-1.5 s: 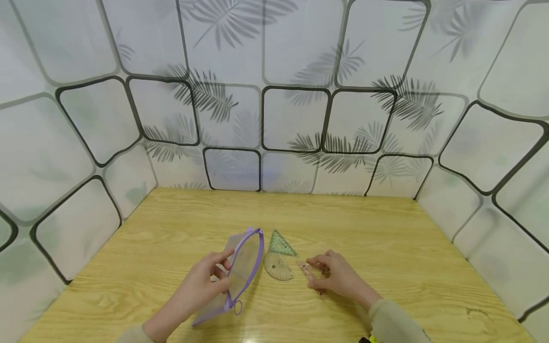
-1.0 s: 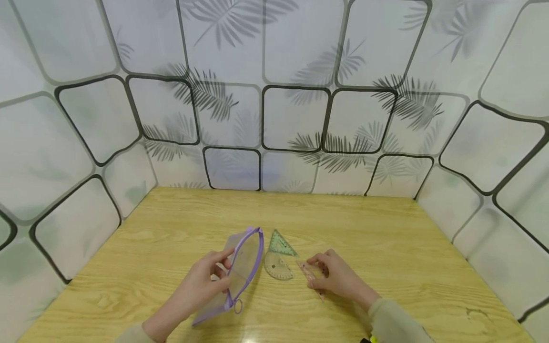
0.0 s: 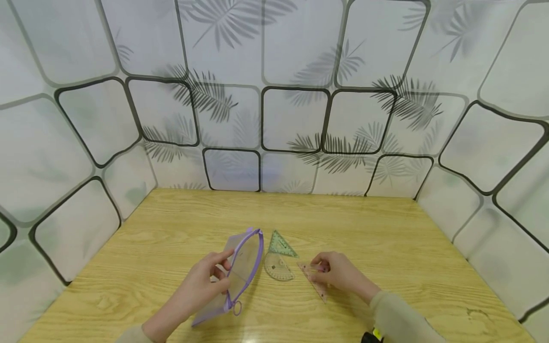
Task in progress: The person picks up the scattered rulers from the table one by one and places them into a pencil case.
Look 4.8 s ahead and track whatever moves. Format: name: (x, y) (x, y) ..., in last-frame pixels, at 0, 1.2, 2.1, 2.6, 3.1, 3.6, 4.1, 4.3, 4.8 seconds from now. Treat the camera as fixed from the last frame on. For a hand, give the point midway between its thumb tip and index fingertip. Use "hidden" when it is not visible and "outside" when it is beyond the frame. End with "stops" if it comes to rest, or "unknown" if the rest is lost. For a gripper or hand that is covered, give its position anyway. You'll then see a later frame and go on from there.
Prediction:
clear pink triangle ruler: (314, 277) (312, 280) (302, 276) (295, 272) (285, 267) (278, 264) (271, 261) (268, 260) (261, 258)
right hand: (310, 272) (315, 270) (307, 263) (300, 259) (290, 254) (284, 249) (276, 246) (274, 246) (269, 247)

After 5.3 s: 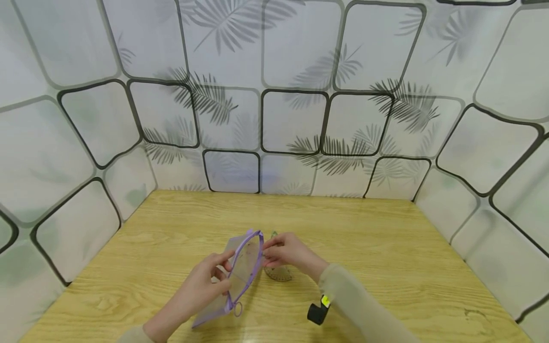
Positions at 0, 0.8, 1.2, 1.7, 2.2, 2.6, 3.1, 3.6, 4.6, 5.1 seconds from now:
clear pink triangle ruler: (254, 260) (244, 264) (240, 266) (239, 268) stops
right hand: (263, 250) (251, 254) (249, 257) (247, 258) (249, 256) (250, 255) (254, 252) (257, 251) (263, 246) (267, 242)

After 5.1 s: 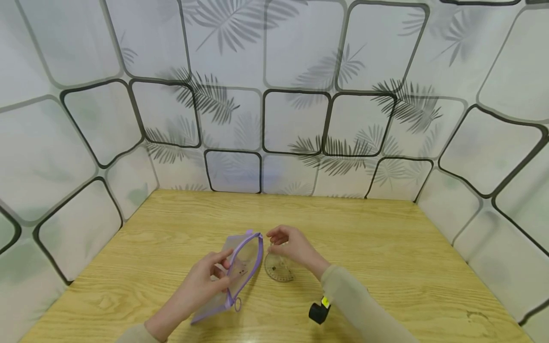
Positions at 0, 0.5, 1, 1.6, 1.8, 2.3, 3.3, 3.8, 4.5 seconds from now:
right hand: (268, 242) (272, 242) (272, 246) (271, 251) (272, 253) (271, 257) stops

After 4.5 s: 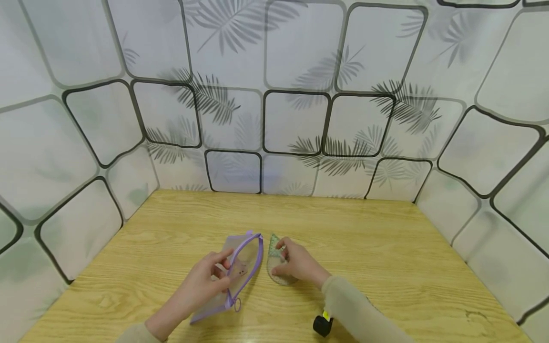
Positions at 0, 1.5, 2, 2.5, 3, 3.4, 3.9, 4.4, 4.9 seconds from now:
clear semicircular protractor: (279, 270) (284, 272) (285, 272) (285, 272) (285, 272) (283, 270) (280, 267) (277, 264) (269, 260)
right hand: (274, 259) (282, 253) (283, 254) (284, 255) (283, 254) (283, 253) (280, 249) (277, 245) (270, 244)

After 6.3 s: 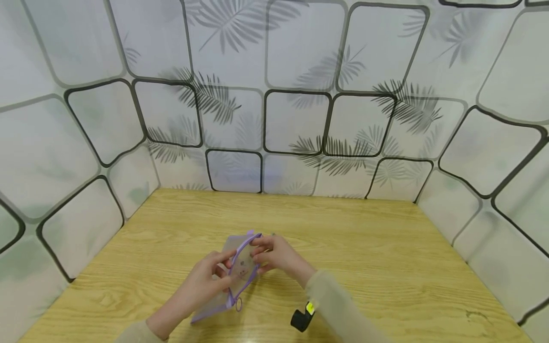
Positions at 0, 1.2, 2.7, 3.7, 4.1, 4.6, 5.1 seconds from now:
right hand: (252, 250) (250, 253) (256, 249) (268, 236) (272, 234) (275, 235) (275, 239)

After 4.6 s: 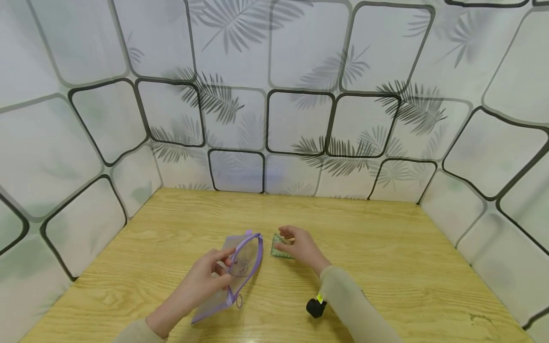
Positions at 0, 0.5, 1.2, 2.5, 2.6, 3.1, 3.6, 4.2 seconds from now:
green triangle ruler: (279, 248) (279, 248) (281, 246) (284, 247) (284, 247) (288, 250) (289, 252) (291, 254)
right hand: (277, 236) (277, 240) (276, 243) (280, 246) (280, 247) (283, 252) (284, 254) (289, 251)

